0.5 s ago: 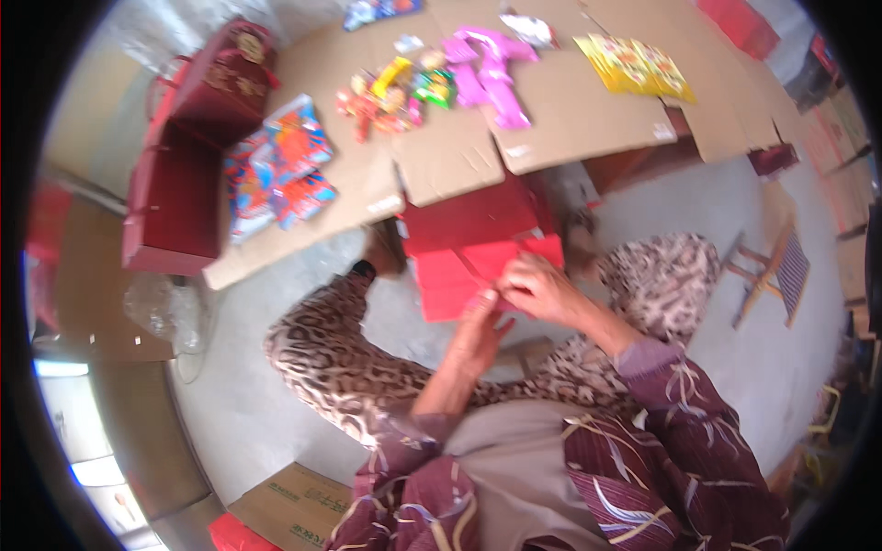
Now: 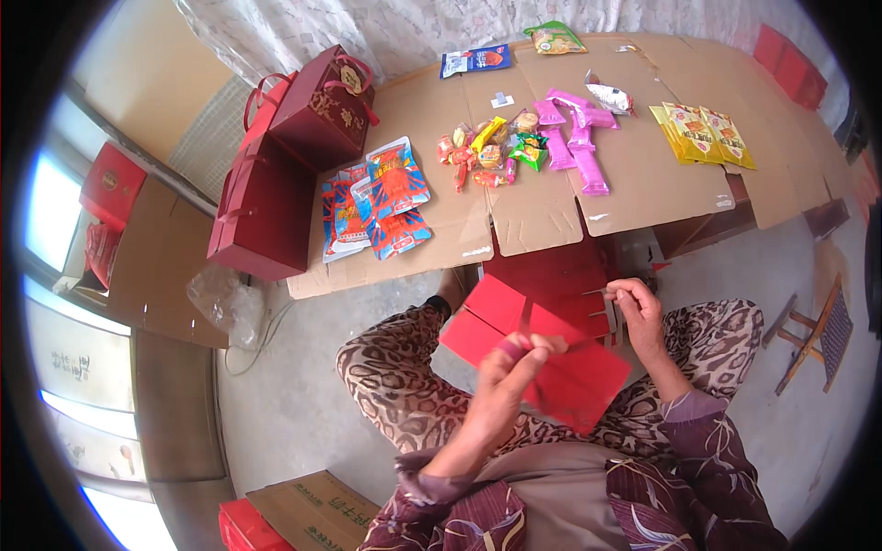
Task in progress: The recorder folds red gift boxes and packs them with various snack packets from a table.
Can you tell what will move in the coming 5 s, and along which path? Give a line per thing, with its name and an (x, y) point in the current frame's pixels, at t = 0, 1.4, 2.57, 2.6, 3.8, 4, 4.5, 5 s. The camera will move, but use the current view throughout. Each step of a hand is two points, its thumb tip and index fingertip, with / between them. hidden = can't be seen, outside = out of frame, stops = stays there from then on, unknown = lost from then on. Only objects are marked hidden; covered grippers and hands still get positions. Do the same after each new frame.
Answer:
bright red gift box with ribbon handles and gold emblem: (535, 353) (546, 337) (554, 345) (553, 345) (526, 360) (495, 366) (343, 282) (300, 218)
bunch of blue and orange snack packets: (375, 202) (375, 202) (456, 168) (452, 167) stops
left hand: (540, 349)/(548, 351) (577, 322)/(570, 306) (440, 168)/(408, 153) (436, 169)/(407, 155) (529, 385)/(536, 375) (440, 386)/(465, 398) (127, 261)/(158, 304) (226, 159)/(239, 174)
right hand: (618, 293)/(610, 290) (553, 362)/(552, 344) (558, 368)/(552, 366) (558, 368)/(552, 366) (518, 396)/(514, 362) (550, 388)/(532, 363) (592, 352)/(579, 350) (580, 357)/(568, 357)

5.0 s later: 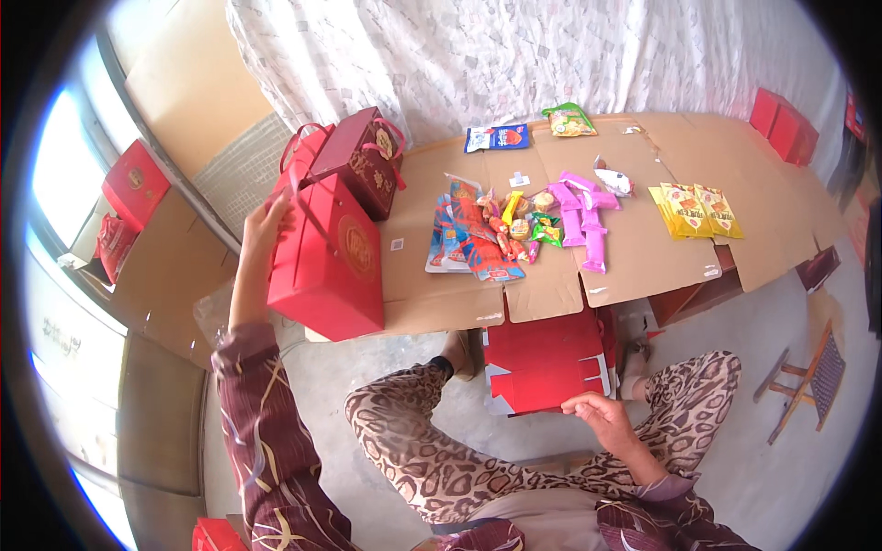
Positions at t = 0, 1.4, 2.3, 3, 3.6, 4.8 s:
left hand: (277, 197)/(286, 212) (349, 305)/(303, 289) (558, 419)/(560, 403) (559, 440)/(559, 429) (540, 441)/(544, 424) (535, 447)/(544, 434)
right hand: (578, 407)/(568, 407) (559, 417)/(550, 418) (545, 451)/(541, 445) (538, 471)/(538, 458) (542, 468)/(543, 463) unknown

